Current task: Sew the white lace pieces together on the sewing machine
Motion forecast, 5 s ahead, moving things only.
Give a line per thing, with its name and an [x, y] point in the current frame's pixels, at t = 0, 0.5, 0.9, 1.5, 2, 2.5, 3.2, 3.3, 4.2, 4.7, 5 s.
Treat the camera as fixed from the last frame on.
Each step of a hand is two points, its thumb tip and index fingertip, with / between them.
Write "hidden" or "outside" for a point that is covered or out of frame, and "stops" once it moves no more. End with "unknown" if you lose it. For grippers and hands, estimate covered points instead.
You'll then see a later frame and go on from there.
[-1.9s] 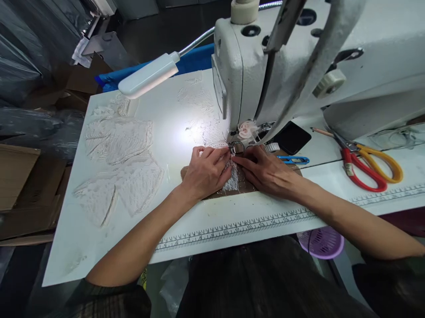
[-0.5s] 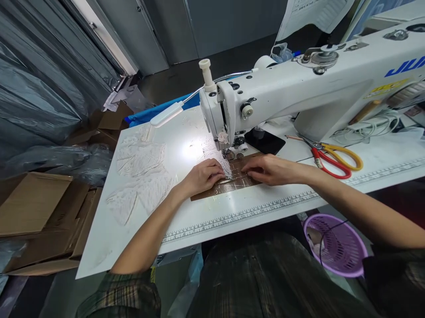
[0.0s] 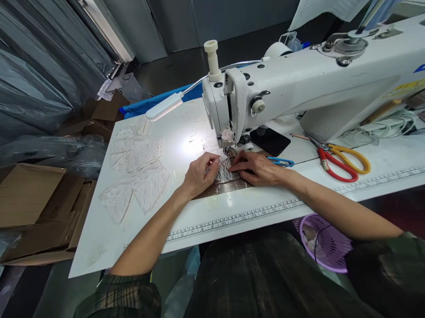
white lace piece: [220, 167] [219, 160] [218, 162] [220, 163] [219, 164] [217, 159] [214, 155] [214, 155] [210, 146] [208, 144] [203, 143]
left hand: [218, 162]/[220, 163] [225, 174]/[228, 173] [226, 177]/[227, 178] [224, 177]/[226, 180] [227, 185]/[228, 181] [226, 183]/[228, 178] [225, 178]/[227, 168] [225, 177]/[226, 167] [225, 172]/[225, 158] [225, 171]/[224, 153] [225, 168]/[219, 144]
right hand: [240, 173]/[228, 172] [243, 164]/[232, 164] [241, 167]/[226, 164] [240, 167]/[227, 163] [240, 172]/[226, 170] [238, 171]/[225, 168] [238, 168]/[226, 161] [237, 168]/[226, 161] unknown

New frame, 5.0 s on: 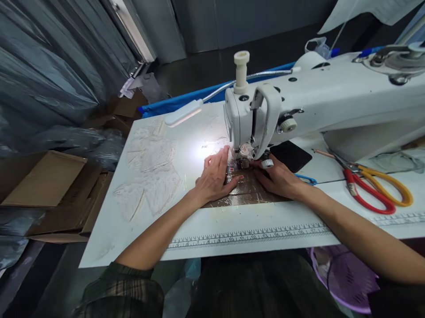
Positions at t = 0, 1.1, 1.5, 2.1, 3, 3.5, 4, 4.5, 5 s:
white lace piece: [129, 198] [129, 198] [131, 201] [129, 197] [244, 187] [248, 186] [242, 187] [238, 190] [227, 190]
left hand: [238, 179]/[234, 154] [194, 173]/[194, 156] [121, 193]/[124, 190] [122, 193]/[122, 192] [216, 180]/[216, 169] [225, 192]/[226, 184] [206, 168]/[208, 165] [215, 175]/[219, 173] [217, 177]/[214, 172]

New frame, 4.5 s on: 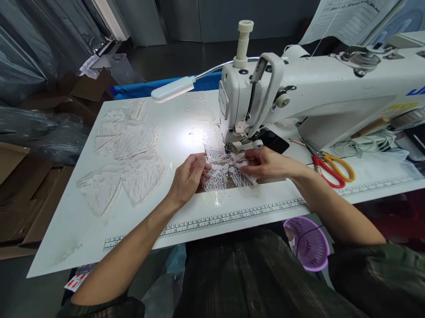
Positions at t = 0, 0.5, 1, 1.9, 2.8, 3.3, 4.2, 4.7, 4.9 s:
white lace piece: [227, 174] [215, 175] [215, 175] [216, 174] stops
left hand: [205, 158]/[208, 158] [207, 161]/[202, 158] [209, 169]/[197, 155] [209, 171]/[199, 158] [209, 171]/[198, 158] [209, 171]/[199, 157] [215, 157]/[212, 160] [216, 156]/[216, 155] [222, 173]/[227, 166]
right hand: [238, 171]/[243, 170] [236, 166]/[226, 164] [236, 166]/[224, 163] [237, 169]/[226, 166] [241, 166]/[229, 165] [239, 180]/[227, 179] stops

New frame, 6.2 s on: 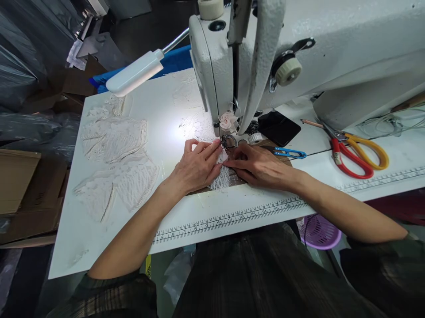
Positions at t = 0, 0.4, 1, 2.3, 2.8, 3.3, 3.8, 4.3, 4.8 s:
white lace piece: [216, 170] [216, 166] [214, 160] [215, 157] [214, 153] stops
left hand: [219, 165]/[225, 151] [220, 164]/[227, 151] [221, 166]/[229, 160] [207, 158]/[211, 149] [221, 167]/[220, 168] [222, 171]/[221, 171] [225, 169]/[224, 165] [222, 168]/[223, 168] [223, 172]/[223, 173]
right hand: [235, 170]/[223, 166] [236, 169]/[222, 166] [236, 169]/[225, 165] [246, 149]/[239, 146] [238, 164]/[231, 153] [235, 164]/[233, 164] [230, 165]/[226, 161] [237, 175]/[225, 176] [240, 162]/[225, 153]

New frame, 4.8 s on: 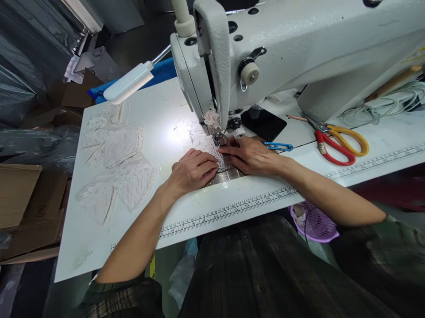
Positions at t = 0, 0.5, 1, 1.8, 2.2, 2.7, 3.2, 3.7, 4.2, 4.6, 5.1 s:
white lace piece: [208, 149] [209, 149] [204, 147] [201, 143] [199, 140] [196, 136] [190, 131] [189, 132] [193, 133] stops
bundle of white lace pieces: hidden hidden hidden hidden hidden hidden outside outside outside outside [121, 93]
left hand: [217, 169]/[217, 170] [219, 175]/[220, 172] [218, 176]/[220, 168] [218, 168]/[219, 155] [218, 165]/[217, 150] [218, 163]/[214, 144] [216, 161]/[212, 139] [205, 137]/[207, 136] [199, 164]/[203, 149] [148, 192]/[138, 167] [101, 86]/[117, 98]
right hand: [232, 158]/[218, 151] [232, 160]/[218, 157] [230, 159]/[218, 153] [230, 159]/[219, 153] [230, 156]/[218, 149] [234, 133]/[236, 144] [233, 146]/[232, 145] [232, 154]/[226, 148] stops

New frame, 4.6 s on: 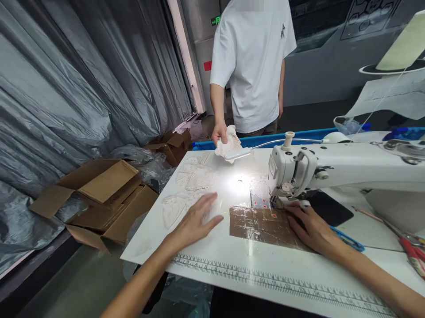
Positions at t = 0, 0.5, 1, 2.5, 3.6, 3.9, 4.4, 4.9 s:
bundle of white lace pieces: [230, 146] [223, 151] [223, 162] [303, 314] [255, 260] [256, 258] [256, 260] [259, 258]
left hand: [222, 215]/[219, 194] [220, 147]/[220, 152] [225, 159]/[221, 157] [272, 281]/[276, 253] [242, 245]/[244, 238] [241, 237]/[240, 235] [240, 235]/[238, 231] [237, 239]/[231, 224]
right hand: [289, 218]/[281, 209] [289, 218]/[282, 210] [289, 218]/[282, 209] [320, 304]/[295, 281] [263, 238]/[268, 239] [263, 238]/[270, 238] [264, 237]/[264, 236] [269, 238]/[263, 229]

